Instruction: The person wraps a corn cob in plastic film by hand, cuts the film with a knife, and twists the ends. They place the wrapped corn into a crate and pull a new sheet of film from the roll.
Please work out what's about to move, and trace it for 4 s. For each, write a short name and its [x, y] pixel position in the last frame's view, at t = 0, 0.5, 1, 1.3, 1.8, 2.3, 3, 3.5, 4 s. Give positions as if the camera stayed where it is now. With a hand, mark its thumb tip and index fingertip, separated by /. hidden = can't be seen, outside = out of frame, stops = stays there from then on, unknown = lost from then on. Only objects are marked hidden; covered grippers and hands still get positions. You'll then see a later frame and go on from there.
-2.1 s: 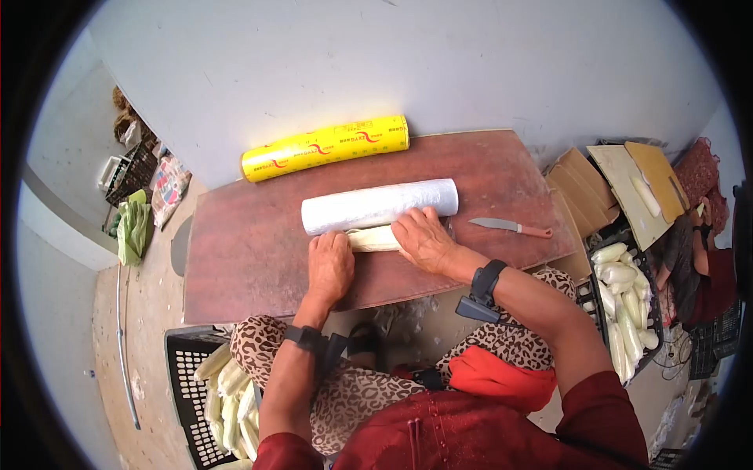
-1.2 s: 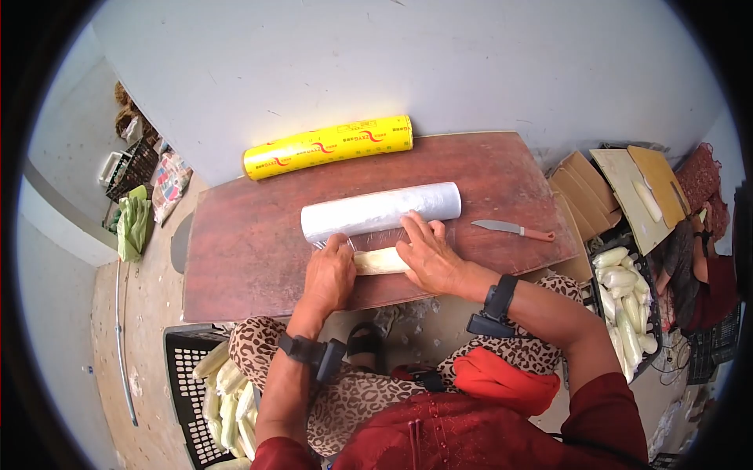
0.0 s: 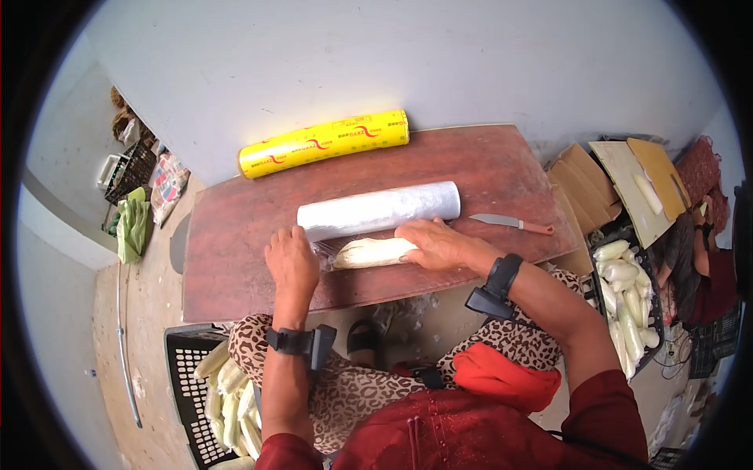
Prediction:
pale corn cob: [376, 251] [378, 251] [382, 252] [382, 252] [388, 249] stops
left hand: [305, 243]/[303, 234] [400, 272]/[388, 236] [341, 272]/[331, 260] [354, 271]/[352, 237] [409, 262]/[398, 232] [408, 261]/[398, 232] [405, 273]/[399, 242] [407, 265]/[398, 243] [409, 257]/[396, 241]
right hand: [406, 259]/[404, 243] [406, 259]/[403, 243] [407, 261]/[404, 244] [407, 260]/[403, 243] [425, 234]/[424, 215] [447, 266]/[449, 250] [455, 236]/[457, 238] [466, 215]/[471, 211] [416, 268]/[408, 241]

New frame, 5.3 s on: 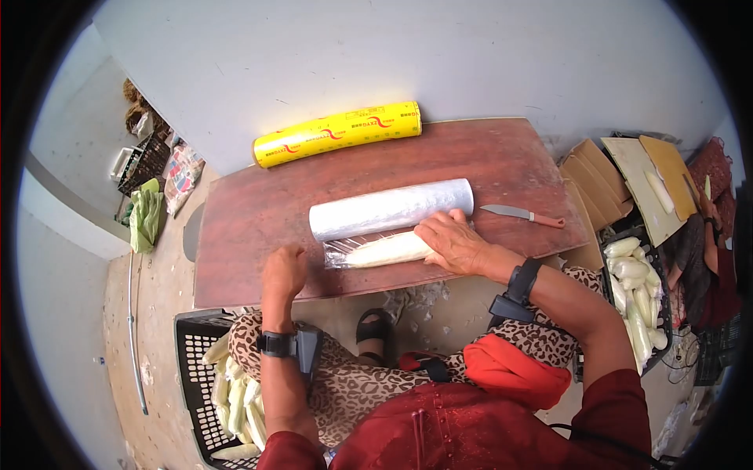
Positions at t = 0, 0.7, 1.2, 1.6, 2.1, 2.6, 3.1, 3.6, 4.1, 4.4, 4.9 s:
white roll of clear plastic film: [391, 209] [391, 209] [391, 202] [390, 199] [390, 200] [390, 216] [391, 217] [389, 216] [388, 208] [384, 193] [388, 205]
left hand: [302, 255]/[302, 256] [415, 268]/[414, 234] [417, 259]/[407, 229] [416, 256]/[405, 229] [405, 257]/[391, 236] [395, 280]/[370, 261] [345, 287]/[333, 264] [417, 273]/[408, 239] [423, 265]/[405, 240] stops
right hand: [428, 261]/[422, 238] [425, 256]/[419, 236] [424, 252]/[421, 226] [418, 247]/[418, 219] [427, 250]/[417, 227] [430, 264]/[420, 242] [430, 261]/[424, 247] [427, 260]/[421, 246] [420, 224]/[421, 221] [420, 186]/[417, 176] [433, 260]/[423, 233]

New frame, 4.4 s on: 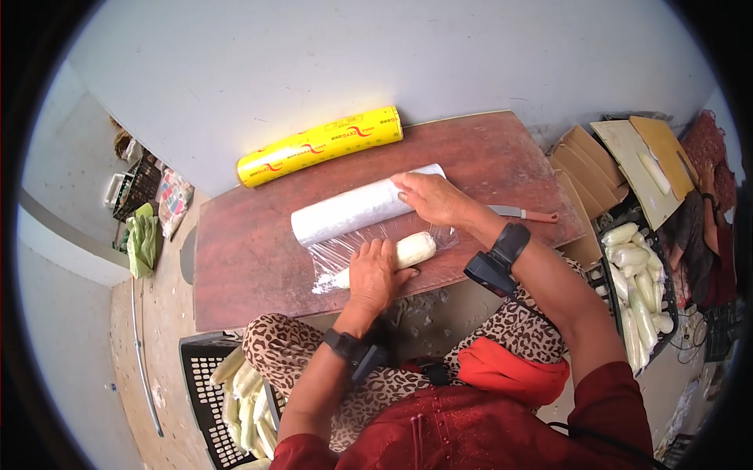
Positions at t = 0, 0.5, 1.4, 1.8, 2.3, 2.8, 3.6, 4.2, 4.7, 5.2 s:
white roll of clear plastic film: [368, 204] [376, 218] stops
left hand: [413, 273]/[391, 251] [409, 273]/[391, 249] [380, 296]/[354, 280] [331, 308]/[311, 300] [397, 289]/[381, 259] [393, 282]/[375, 260] [393, 285]/[378, 264] stops
right hand: [401, 196]/[398, 186] [422, 269]/[409, 243] [431, 273]/[422, 248] [429, 276]/[426, 251] [429, 273]/[425, 249] [441, 254]/[445, 246] [445, 251]/[445, 254] [458, 245]/[457, 244] [459, 256]/[457, 251] [478, 253]/[479, 252]

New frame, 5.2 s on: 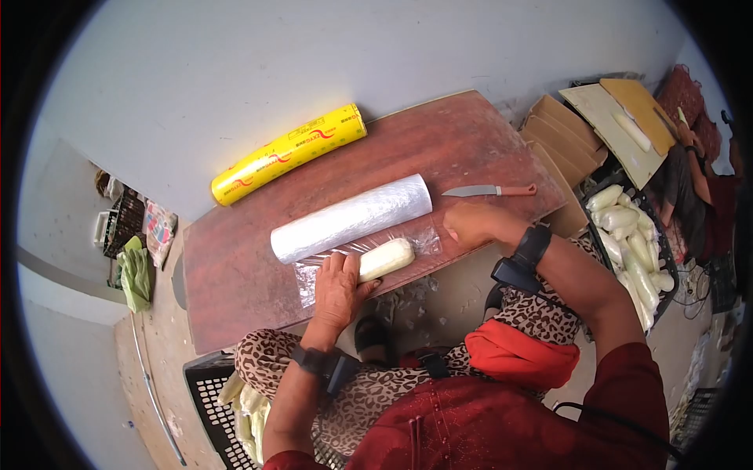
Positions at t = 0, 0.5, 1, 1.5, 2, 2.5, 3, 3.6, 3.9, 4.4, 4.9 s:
pale corn cob: [371, 263] [371, 263] [371, 264] [367, 272] [363, 271] [359, 271] [356, 272] [352, 275] stops
knife with pink handle: [493, 190] [493, 190] [493, 190] [493, 190] [493, 190] [493, 190] [489, 190] [481, 161] [374, 224] [329, 251] [327, 259]
left hand: [373, 285]/[358, 261] [373, 284]/[358, 265] [373, 285]/[358, 262] [347, 298]/[326, 284] [380, 289]/[364, 253] [384, 286]/[367, 251] [379, 284]/[362, 252] [373, 287]/[362, 259] [371, 285]/[358, 259] [362, 289]/[347, 261] [358, 293]/[348, 265]
right hand: [459, 238]/[461, 236] [448, 240]/[445, 234] [406, 269]/[395, 244] [406, 276]/[397, 248] [405, 276]/[395, 248] [417, 222]/[403, 206] [505, 200]/[507, 185] [495, 173]/[498, 179] [392, 219]/[394, 219] [342, 254]/[347, 247] [342, 258]/[342, 252]

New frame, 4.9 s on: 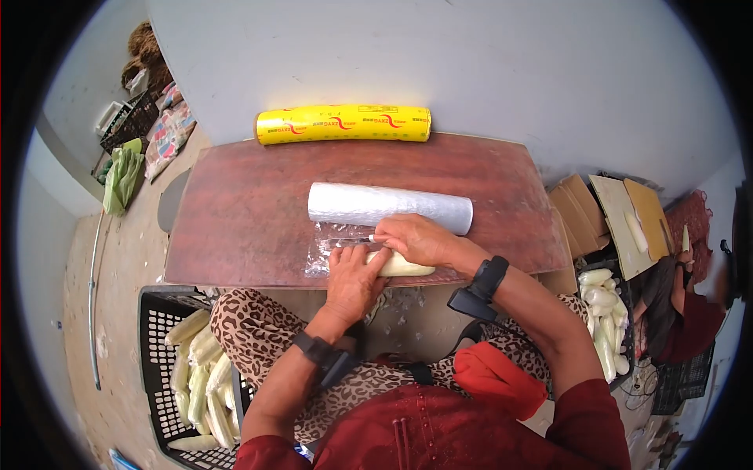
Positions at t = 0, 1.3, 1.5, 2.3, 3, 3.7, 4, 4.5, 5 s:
pale corn cob: [382, 263] [385, 264] [388, 266] [392, 264] [387, 258] [389, 273] [389, 274] [392, 305] [400, 318]
knife with pink handle: [367, 237] [541, 258] [529, 236] stops
left hand: [381, 281]/[387, 250] [379, 281]/[379, 251] [378, 284]/[379, 258] [381, 284]/[379, 256] [411, 279]/[411, 243] [409, 294]/[411, 258] [413, 298]/[410, 263] [420, 327]/[416, 296] [417, 301]/[423, 310]
right hand: [384, 242]/[385, 236] [554, 261]/[554, 256] [538, 243]/[544, 242] [420, 281]/[417, 249] [420, 256]/[420, 236] [425, 218]/[420, 197] [414, 213]/[415, 192] [411, 204]/[413, 185] [419, 204]/[421, 192]

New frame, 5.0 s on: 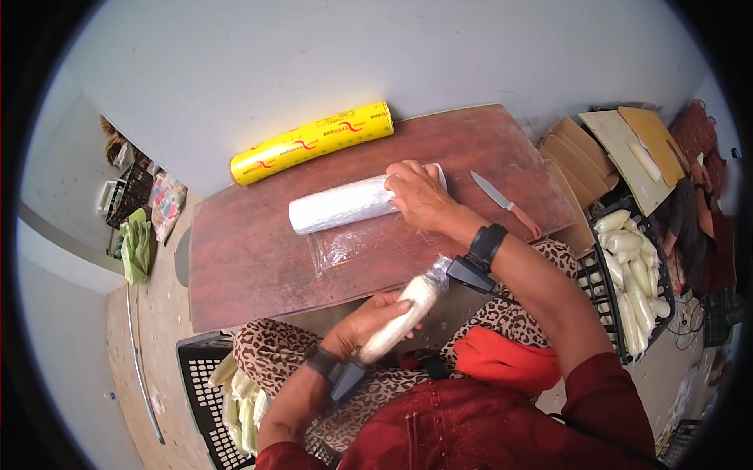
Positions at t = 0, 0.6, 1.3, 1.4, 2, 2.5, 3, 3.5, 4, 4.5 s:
pale corn cob: [398, 320] [386, 304] [391, 301] stops
left hand: [408, 301]/[422, 307] [380, 284]/[408, 278] [398, 287]/[404, 255] [403, 287]/[407, 254] [408, 297]/[412, 251] [410, 297]/[414, 251] [407, 294]/[409, 249] [409, 294]/[412, 249] [397, 291]/[412, 256] [395, 297]/[413, 255]
right hand: [391, 201]/[389, 189] [407, 227]/[398, 213] [428, 235]/[422, 230] [432, 236]/[422, 231] [442, 237]/[429, 231] [439, 257]/[434, 250] [446, 218]/[442, 212] [432, 234]/[440, 233] [448, 235]/[436, 227] [449, 221]/[448, 213]

